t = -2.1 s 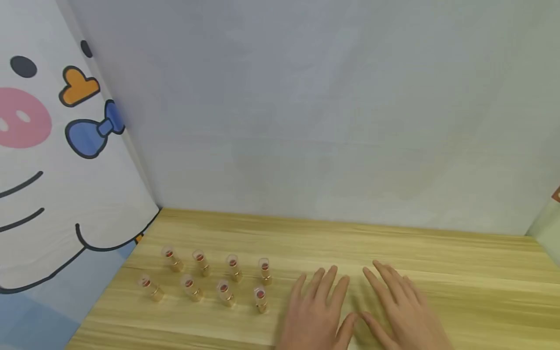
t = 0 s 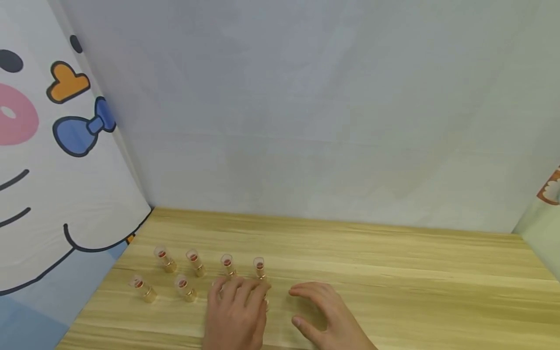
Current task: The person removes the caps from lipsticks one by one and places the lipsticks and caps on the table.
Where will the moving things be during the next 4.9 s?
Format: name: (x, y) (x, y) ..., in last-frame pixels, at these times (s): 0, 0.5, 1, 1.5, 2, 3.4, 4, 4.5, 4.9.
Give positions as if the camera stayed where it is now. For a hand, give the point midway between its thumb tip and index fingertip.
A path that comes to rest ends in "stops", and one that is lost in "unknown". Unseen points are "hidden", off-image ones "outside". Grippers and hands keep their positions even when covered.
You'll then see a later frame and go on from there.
gold lipstick tube: hidden (295, 304) (310, 306) (314, 310) (315, 311) (321, 305) (325, 302) (347, 286) (382, 270)
clear lipstick cap: hidden (286, 300) (293, 303) (299, 307) (299, 309) (289, 305) (290, 303) (293, 304) (295, 305)
left hand: (264, 283) (287, 292) (294, 292) (298, 297) (299, 300) (292, 295) (290, 294) (293, 297) (295, 297)
right hand: (286, 296) (290, 302) (301, 299) (308, 303) (309, 303) (314, 298) (315, 297) (330, 284) (362, 271)

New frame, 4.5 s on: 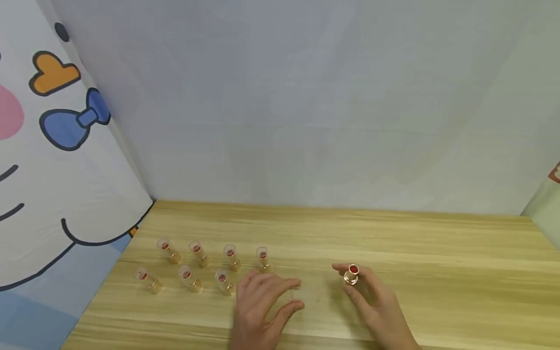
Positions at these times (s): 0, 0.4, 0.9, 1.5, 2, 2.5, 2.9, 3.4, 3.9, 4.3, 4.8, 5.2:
gold lipstick tube: (352, 274) (388, 258) (406, 252) (404, 254) (402, 255) (402, 258) (406, 262) (407, 261) (407, 261) (407, 260) (402, 261) (402, 261)
clear lipstick cap: (297, 295) (300, 296) (301, 297) (308, 302) (324, 329) (327, 339) (330, 346) hidden hidden hidden hidden hidden
left hand: (297, 287) (300, 287) (301, 286) (308, 293) (322, 317) (328, 329) (331, 337) (326, 348) outside outside outside outside
right hand: (335, 272) (367, 258) (384, 252) (388, 252) (386, 253) (387, 254) (384, 260) (384, 260) (384, 261) (383, 261) (396, 241) (362, 247)

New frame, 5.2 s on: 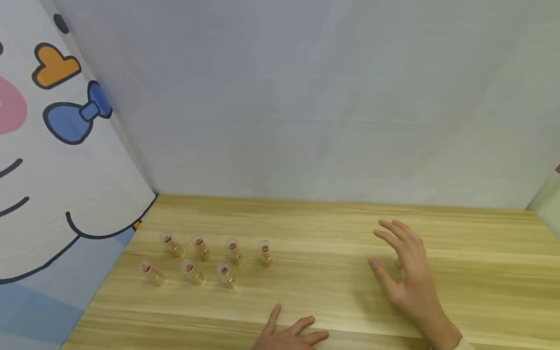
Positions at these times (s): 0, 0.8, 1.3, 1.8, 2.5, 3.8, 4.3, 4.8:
gold lipstick tube: (266, 255) (266, 255) (266, 254) (268, 252) (303, 259) (312, 292) stops
clear lipstick cap: (264, 247) (264, 247) (265, 247) (267, 244) (299, 251) (296, 290) stops
left hand: outside outside (312, 345) (301, 328) (295, 308) (300, 286) stops
right hand: (363, 241) (276, 251) (262, 252) (265, 252) (296, 261) (303, 292) stops

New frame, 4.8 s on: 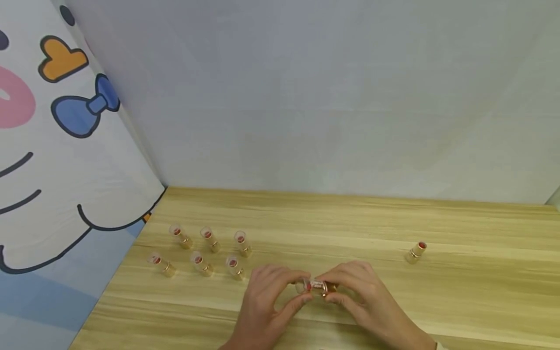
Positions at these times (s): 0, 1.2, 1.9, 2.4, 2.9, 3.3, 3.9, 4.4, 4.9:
gold lipstick tube: (321, 287) (333, 280) (333, 278) (333, 278) (332, 278) (331, 280) (332, 276) (345, 264) (359, 256)
clear lipstick cap: (304, 286) (298, 281) (293, 320) (289, 332) (292, 339) stops
left hand: (307, 280) (300, 274) (295, 310) (293, 324) (294, 328) (294, 329) (251, 279) (236, 259) (241, 261)
right hand: (314, 285) (322, 278) (323, 277) (322, 277) (322, 277) (322, 277) (324, 274) (334, 264) (347, 255)

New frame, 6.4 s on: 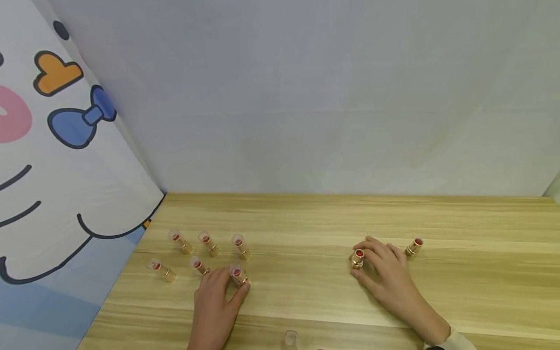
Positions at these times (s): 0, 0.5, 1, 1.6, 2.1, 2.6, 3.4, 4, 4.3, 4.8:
gold lipstick tube: (240, 277) (240, 277) (244, 275) (268, 287) (287, 298) (293, 303) (295, 304) (293, 304) (287, 303) (283, 301)
clear lipstick cap: (236, 272) (237, 272) (240, 270) (269, 286) (301, 293) (307, 297) (312, 299) (312, 299) (315, 296) (317, 293)
left hand: (246, 272) (247, 271) (251, 274) (275, 284) (291, 291) (296, 296) (296, 300) (296, 300) (289, 296) (285, 295)
right hand: (344, 261) (343, 258) (345, 246) (327, 257) (307, 283) (302, 291) (303, 295) (303, 295) (311, 289) (314, 286)

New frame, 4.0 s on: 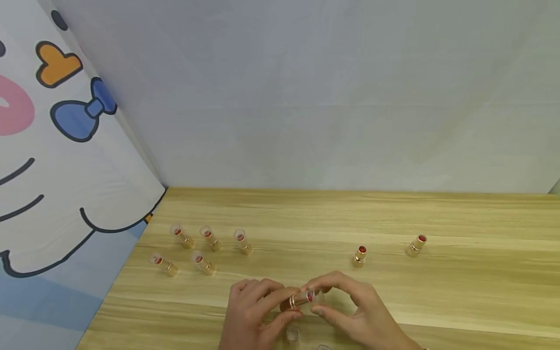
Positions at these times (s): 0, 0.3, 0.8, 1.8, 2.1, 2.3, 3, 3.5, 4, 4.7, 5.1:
gold lipstick tube: (296, 300) (289, 299) (285, 297) (271, 332) (268, 338) (266, 336) (261, 332) stops
clear lipstick cap: (314, 296) (317, 293) (319, 289) (333, 274) (333, 274) (333, 274) (332, 273) (332, 274) (329, 280) (328, 282) (326, 286)
left hand: (298, 296) (291, 291) (288, 290) (277, 322) (277, 327) (275, 326) (267, 319) (235, 292) (204, 263) (212, 252) (213, 252)
right hand: (305, 291) (314, 285) (317, 282) (323, 272) (323, 272) (324, 272) (323, 271) (322, 270) (320, 277) (320, 279) (319, 283)

